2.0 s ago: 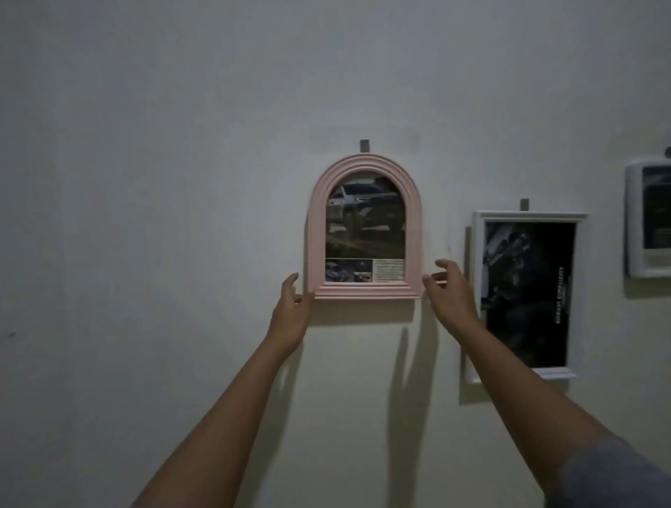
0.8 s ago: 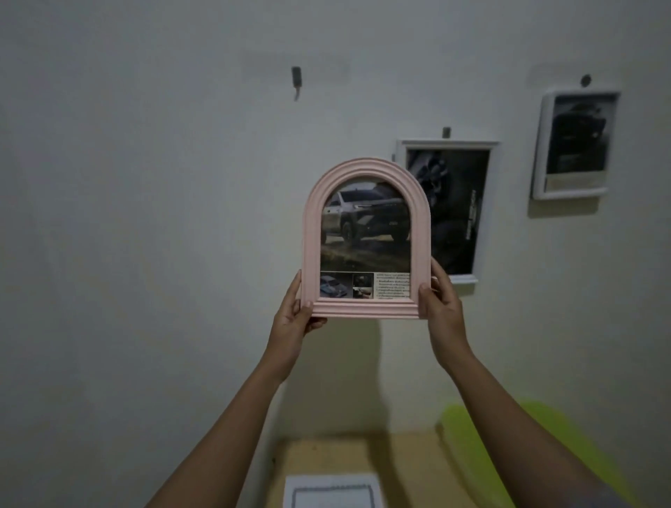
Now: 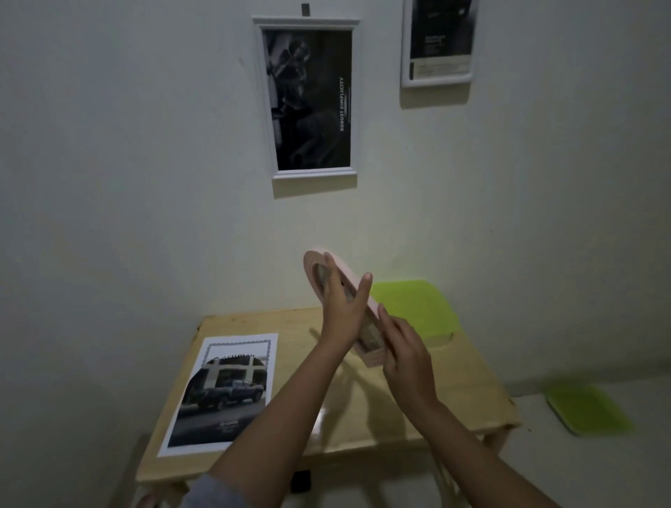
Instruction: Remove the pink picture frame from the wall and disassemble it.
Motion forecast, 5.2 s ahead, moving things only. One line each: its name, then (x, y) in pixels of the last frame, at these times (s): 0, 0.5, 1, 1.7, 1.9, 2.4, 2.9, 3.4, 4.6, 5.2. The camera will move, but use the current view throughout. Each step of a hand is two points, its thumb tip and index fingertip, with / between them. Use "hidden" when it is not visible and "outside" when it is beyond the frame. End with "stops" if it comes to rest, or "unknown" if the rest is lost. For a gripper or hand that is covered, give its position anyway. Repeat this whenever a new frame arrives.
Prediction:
pink arched picture frame: (347, 307) (285, 344) (292, 385) (323, 398) (323, 398) (324, 397) (320, 390) (320, 388) (322, 390) (322, 397)
brown arched backing board: hidden (285, 341) (290, 383) (323, 397) (323, 397) (323, 397) (323, 395) (322, 392) (325, 388) (337, 397)
left hand: (370, 273)/(328, 249) (257, 323)/(240, 310) (252, 361)/(255, 351) (290, 389)/(290, 374) (290, 391)/(288, 376) (292, 393)/(286, 383) (312, 452)/(280, 397) (314, 450)/(281, 398) (314, 450)/(281, 400) (314, 452)/(287, 400)
right hand: (388, 339)/(380, 304) (317, 357)/(310, 343) (334, 389)/(328, 381) (363, 401)/(362, 389) (363, 401)/(363, 388) (365, 396)/(363, 384) (323, 362)/(323, 356) (313, 361)/(322, 353) (334, 343)/(329, 334) (359, 360)/(360, 342)

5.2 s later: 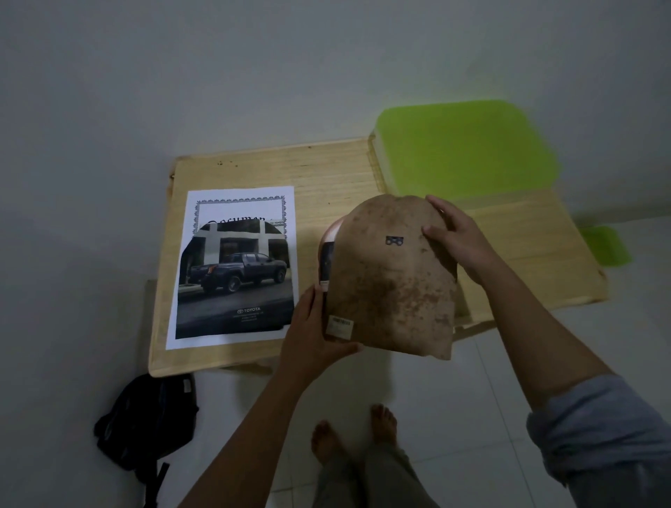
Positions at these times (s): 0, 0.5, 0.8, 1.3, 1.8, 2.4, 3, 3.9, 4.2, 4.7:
pink arched picture frame: (377, 283) (373, 279) (375, 279) (376, 279) (373, 280) (364, 284) (365, 284) (360, 280) stops
brown arched backing board: (392, 278) (451, 299) (470, 297) (478, 285) (490, 283) (486, 285) (473, 281) stops
left hand: (367, 343)/(320, 279) (373, 340)/(323, 283) (367, 340)/(316, 286) (366, 342)/(314, 288) (359, 345)/(310, 291) (352, 349)/(300, 298) (351, 351)/(303, 297) (350, 341)/(300, 295) stops
right hand: (424, 228)/(424, 200) (504, 265)/(522, 250) (531, 266)/(546, 264) (448, 283)/(458, 259) (460, 294)/(465, 265) (459, 306)/(456, 274) (426, 299)/(440, 253) (373, 309)/(403, 278) (368, 310)/(397, 281) (382, 302)/(401, 275)

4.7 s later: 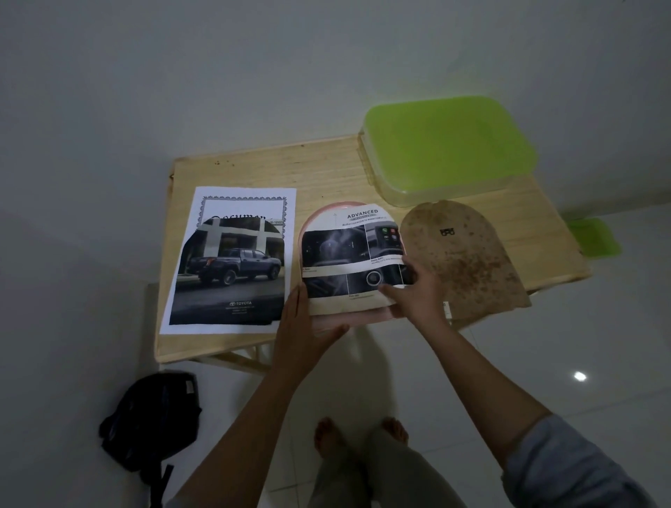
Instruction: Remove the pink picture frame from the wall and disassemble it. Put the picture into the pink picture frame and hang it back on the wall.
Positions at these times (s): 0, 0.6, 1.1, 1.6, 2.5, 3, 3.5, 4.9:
arched silver car brochure cutout: (352, 260) (464, 261) (521, 258) (549, 244) (540, 239) stops
arched dark blue pickup truck picture: (229, 270) (229, 270) (229, 270) (229, 270) (229, 270) (229, 270) (232, 275) (314, 209)
left hand: (350, 323)/(303, 279) (356, 322)/(312, 284) (351, 321)/(312, 288) (351, 317)/(315, 284) (350, 318)/(314, 287) (267, 303)/(250, 288) (210, 317)/(181, 297) (317, 249)/(318, 218)
right hand: (378, 285)/(395, 259) (508, 277)/(524, 258) (492, 272)/(501, 251) (493, 266)/(516, 247) (484, 272)/(509, 247) (369, 255)/(374, 245) (259, 257)/(272, 242) (345, 172)/(356, 153)

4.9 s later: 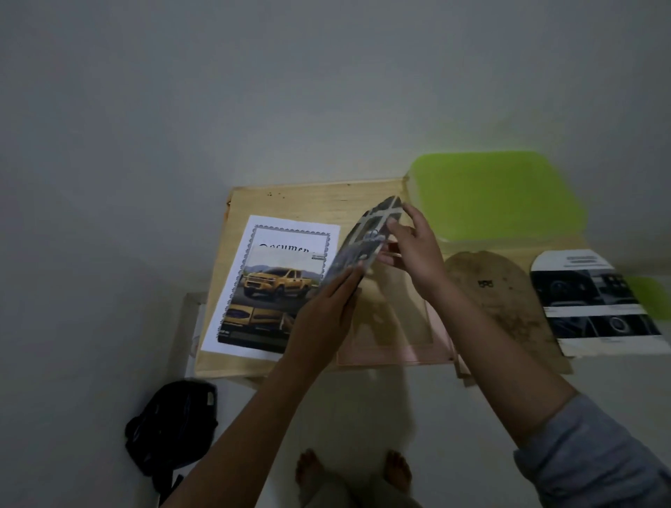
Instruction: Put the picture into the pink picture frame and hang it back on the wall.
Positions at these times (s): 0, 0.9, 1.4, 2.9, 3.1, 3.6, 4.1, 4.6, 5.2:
brown arched backing board: (498, 314) (498, 314) (498, 314) (498, 314) (498, 314) (496, 314) (497, 315) (500, 310) (458, 326)
arched dark blue pickup truck picture: (356, 251) (383, 294) (385, 306) (357, 303) stops
left hand: (356, 291)/(360, 261) (344, 319)/(335, 303) (372, 328)/(347, 296) (515, 329)/(465, 292) (517, 331)/(454, 294) (498, 334)/(451, 294) (499, 334)/(448, 291) (505, 333)/(447, 290) (447, 325)/(401, 290)
right hand: (389, 220)/(400, 202) (422, 309)/(429, 282) (419, 321)/(422, 299) (520, 304)/(522, 275) (526, 309)/(533, 278) (527, 304)/(529, 276) (534, 294)/(527, 275) (535, 287)/(529, 264) (502, 304)/(497, 277)

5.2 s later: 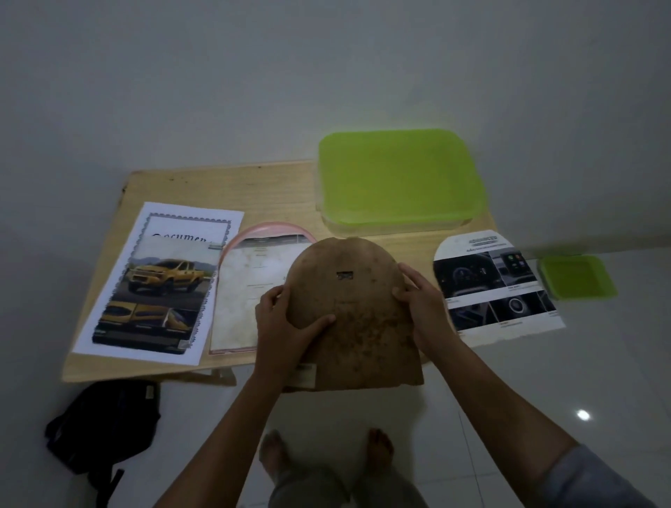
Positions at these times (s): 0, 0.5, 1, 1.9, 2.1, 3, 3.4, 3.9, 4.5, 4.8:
pink arched picture frame: (267, 290) (267, 290) (267, 290) (273, 289) (272, 288) (277, 287) stops
brown arched backing board: (349, 316) (273, 299) (274, 299) (275, 294) (274, 292) (278, 287) stops
left hand: (333, 317)/(293, 281) (247, 301)/(219, 268) (238, 299)/(217, 268) (235, 300)/(219, 273) (236, 325)/(219, 284) (244, 326)/(224, 280) (243, 327)/(221, 282) (248, 332)/(220, 282) (242, 325)/(222, 287) (254, 277)/(243, 244)
right hand: (397, 292)/(397, 264) (301, 273)/(315, 256) (303, 287)/(321, 263) (304, 310)/(323, 269) (295, 338)/(319, 277) (295, 335)/(320, 282) (290, 333)/(325, 282) (289, 330)/(327, 281) (294, 332)/(320, 284) (283, 289)/(298, 246)

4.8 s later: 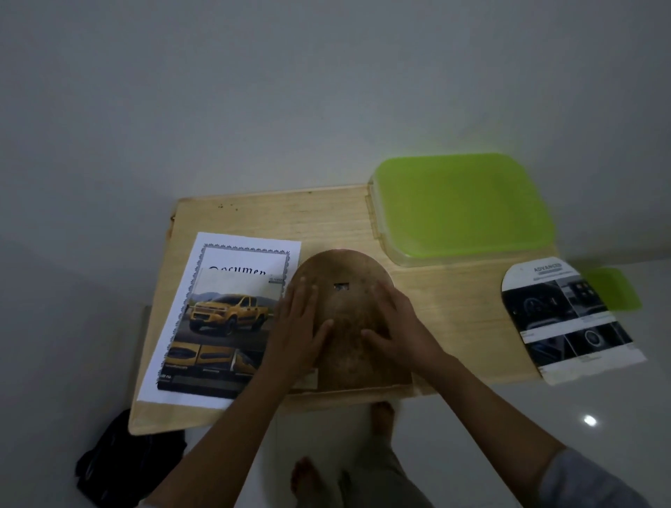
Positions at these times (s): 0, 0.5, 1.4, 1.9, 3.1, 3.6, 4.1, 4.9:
pink arched picture frame: (346, 322) (346, 322) (347, 320) (352, 320) (256, 266) (183, 262) (133, 234) hidden
brown arched backing board: (346, 322) (346, 322) (347, 320) (352, 320) (255, 275) hidden hidden hidden
arched dark blue pickup truck picture: hidden hidden hidden hidden hidden (172, 253) (118, 226) hidden
left hand: (336, 317)/(314, 279) (345, 306)/(329, 278) (342, 344)/(321, 304) (337, 347)/(316, 308) (255, 212)/(208, 180) (103, 234)/(81, 200) outside unknown
right hand: (361, 328)/(372, 280) (346, 319)/(355, 270) (377, 328)/(396, 295) (405, 317)/(398, 302) (276, 298)/(270, 244) (196, 303)/(179, 276) (209, 202)/(202, 176) unknown

